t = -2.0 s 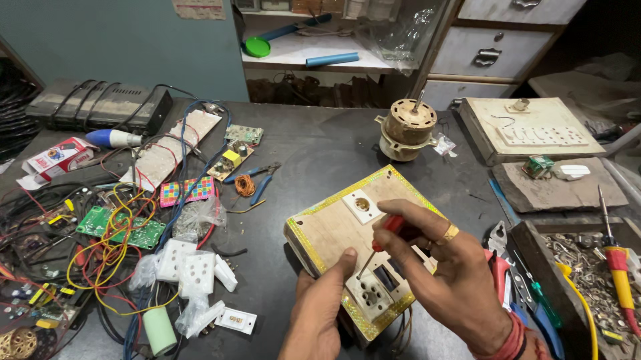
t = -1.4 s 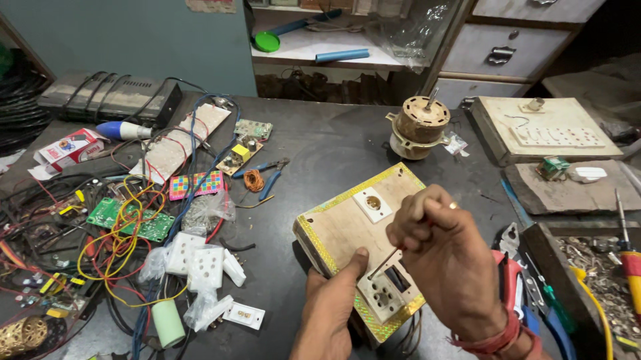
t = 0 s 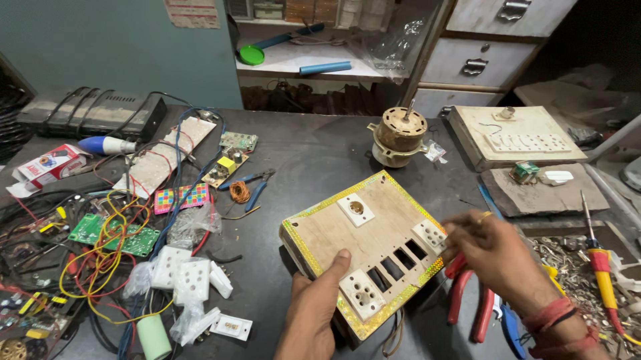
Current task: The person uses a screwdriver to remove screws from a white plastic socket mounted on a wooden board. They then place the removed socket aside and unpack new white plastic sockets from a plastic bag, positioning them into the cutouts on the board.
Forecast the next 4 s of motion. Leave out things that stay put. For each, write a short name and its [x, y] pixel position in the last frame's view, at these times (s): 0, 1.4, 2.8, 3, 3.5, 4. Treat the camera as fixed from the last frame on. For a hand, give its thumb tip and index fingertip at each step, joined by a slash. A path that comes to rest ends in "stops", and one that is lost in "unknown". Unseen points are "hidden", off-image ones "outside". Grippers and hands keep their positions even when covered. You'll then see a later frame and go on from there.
red-handled screwdriver: [456, 266] [429, 223] [364, 251] stops
right hand: [451, 233]/[443, 228] [445, 226]/[447, 195] [372, 250]/[367, 218] [379, 237]/[363, 223] [373, 211]/[363, 215] [371, 207]/[364, 220]

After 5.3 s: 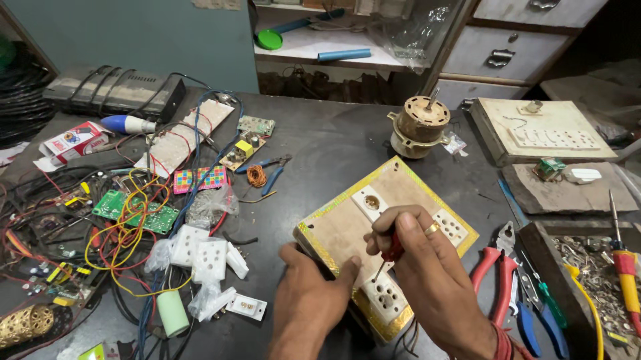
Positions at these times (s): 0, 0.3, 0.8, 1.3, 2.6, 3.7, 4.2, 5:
red-handled screwdriver: [391, 252] [389, 254] [408, 244] [377, 259] [391, 246] [390, 248] [385, 255] [389, 253]
left hand: [354, 262]/[297, 257] [344, 272]/[296, 265] [361, 266]/[341, 211] [363, 267]/[336, 205] [368, 268]/[329, 208] stops
right hand: [411, 223]/[380, 229] [411, 225]/[389, 240] [414, 220]/[407, 228] [391, 231]/[361, 236] [374, 248]/[391, 209] [392, 237]/[397, 204] [385, 252]/[378, 211] [390, 248]/[388, 208]

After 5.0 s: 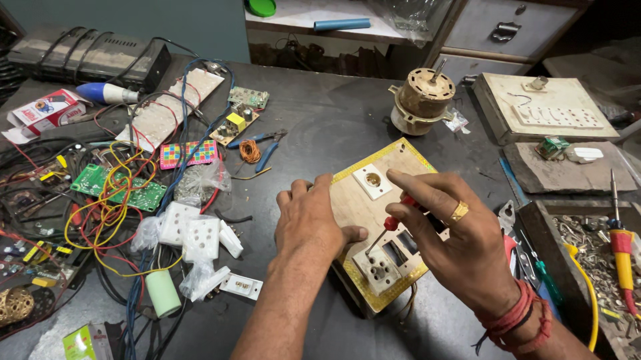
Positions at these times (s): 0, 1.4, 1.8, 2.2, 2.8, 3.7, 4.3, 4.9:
red-handled screwdriver: [393, 222] [392, 215] [378, 236] [377, 230] [383, 231] [388, 223] [388, 230] [388, 223]
right hand: [393, 217]/[393, 175] [401, 187]/[389, 194] [396, 202]/[393, 215] [379, 222]/[377, 187] [393, 225]/[385, 196] [409, 215]/[399, 189] [398, 225]/[392, 195] [407, 223]/[392, 194]

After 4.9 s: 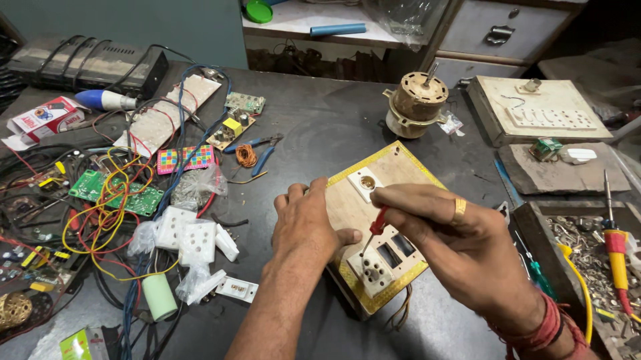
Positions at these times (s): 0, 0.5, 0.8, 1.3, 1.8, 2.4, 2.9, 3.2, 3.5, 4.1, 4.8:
red-handled screwdriver: [379, 226] [376, 234] [383, 226] [385, 228] [380, 220] [382, 214] [384, 219] [385, 220] [394, 204] [447, 189] hidden
left hand: [361, 242]/[323, 184] [361, 242]/[323, 182] [362, 243]/[323, 184] [349, 245]/[351, 233] [349, 266]/[354, 241] [352, 263]/[354, 248] [354, 259]/[354, 242] [355, 259]/[356, 243] [354, 253]/[356, 242] [359, 251]/[351, 243] [268, 206]/[264, 200]
right hand: [397, 226]/[382, 198] [386, 227]/[377, 203] [398, 221]/[388, 194] [401, 219]/[389, 196] [396, 216]/[385, 189] [407, 214]/[387, 186] [402, 212]/[388, 187] [399, 217]/[385, 184] [421, 200]/[405, 174] [464, 158]/[461, 134] [373, 303]/[359, 240]

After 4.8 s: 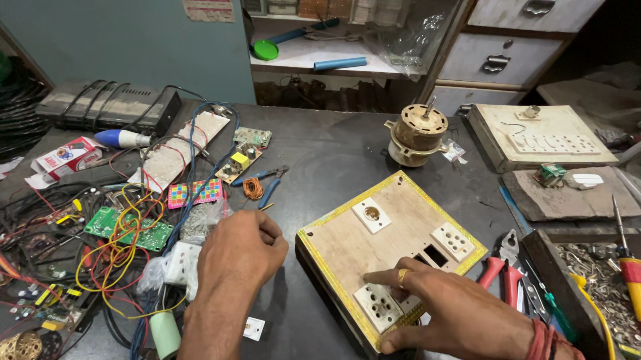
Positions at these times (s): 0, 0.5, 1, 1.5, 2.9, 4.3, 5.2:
red-handled screwdriver: hidden hidden [413, 265] [402, 274] [397, 266] [386, 281] [394, 263]
wooden switchboard with yellow trim: [386, 257] [388, 257] [388, 257] [384, 257] [382, 236] stops
left hand: [277, 245]/[272, 239] [284, 249]/[281, 245] [387, 308]/[372, 272] [382, 337]/[367, 273] [371, 311]/[361, 254] [370, 308]/[362, 253] [373, 309]/[361, 258]
right hand: [382, 347]/[366, 279] [414, 247]/[398, 235] [411, 255]/[402, 219] [403, 270]/[397, 237] [397, 260]/[401, 230] [408, 242]/[394, 235] [411, 261]/[398, 232]

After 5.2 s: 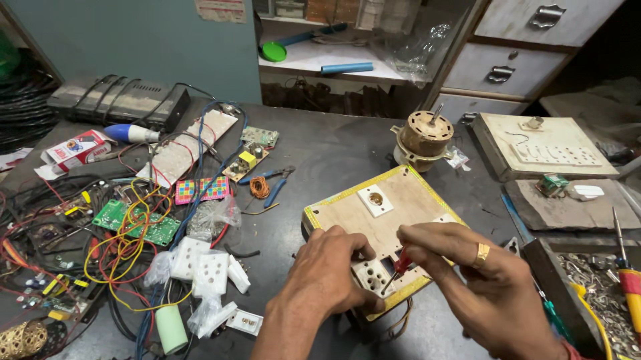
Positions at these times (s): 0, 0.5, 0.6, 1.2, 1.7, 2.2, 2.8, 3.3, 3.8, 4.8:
red-handled screwdriver: [402, 264] [403, 265] [403, 265] [411, 267] [406, 266] [412, 263] [407, 262] [410, 259] [413, 261] [500, 238]
small metal screw: [383, 293] [383, 293] [383, 293] [383, 293] [383, 293] [383, 293] [384, 291] [388, 290] [365, 263] [317, 206]
left hand: [377, 310]/[366, 259] [375, 300]/[368, 254] [375, 303]/[367, 254] [381, 306]/[369, 253] [381, 307]/[368, 250] [381, 308]/[366, 247] [382, 308]/[381, 275] [383, 302]/[377, 275] [381, 304]/[378, 280] [340, 203]/[332, 202]
right hand: [418, 263]/[406, 233] [409, 259]/[404, 234] [424, 261]/[413, 234] [418, 264]/[409, 237] [424, 267]/[414, 240] [423, 257]/[414, 229] [423, 263]/[414, 235] [433, 262]/[416, 234] [429, 257]/[418, 229] [514, 200]/[495, 179]

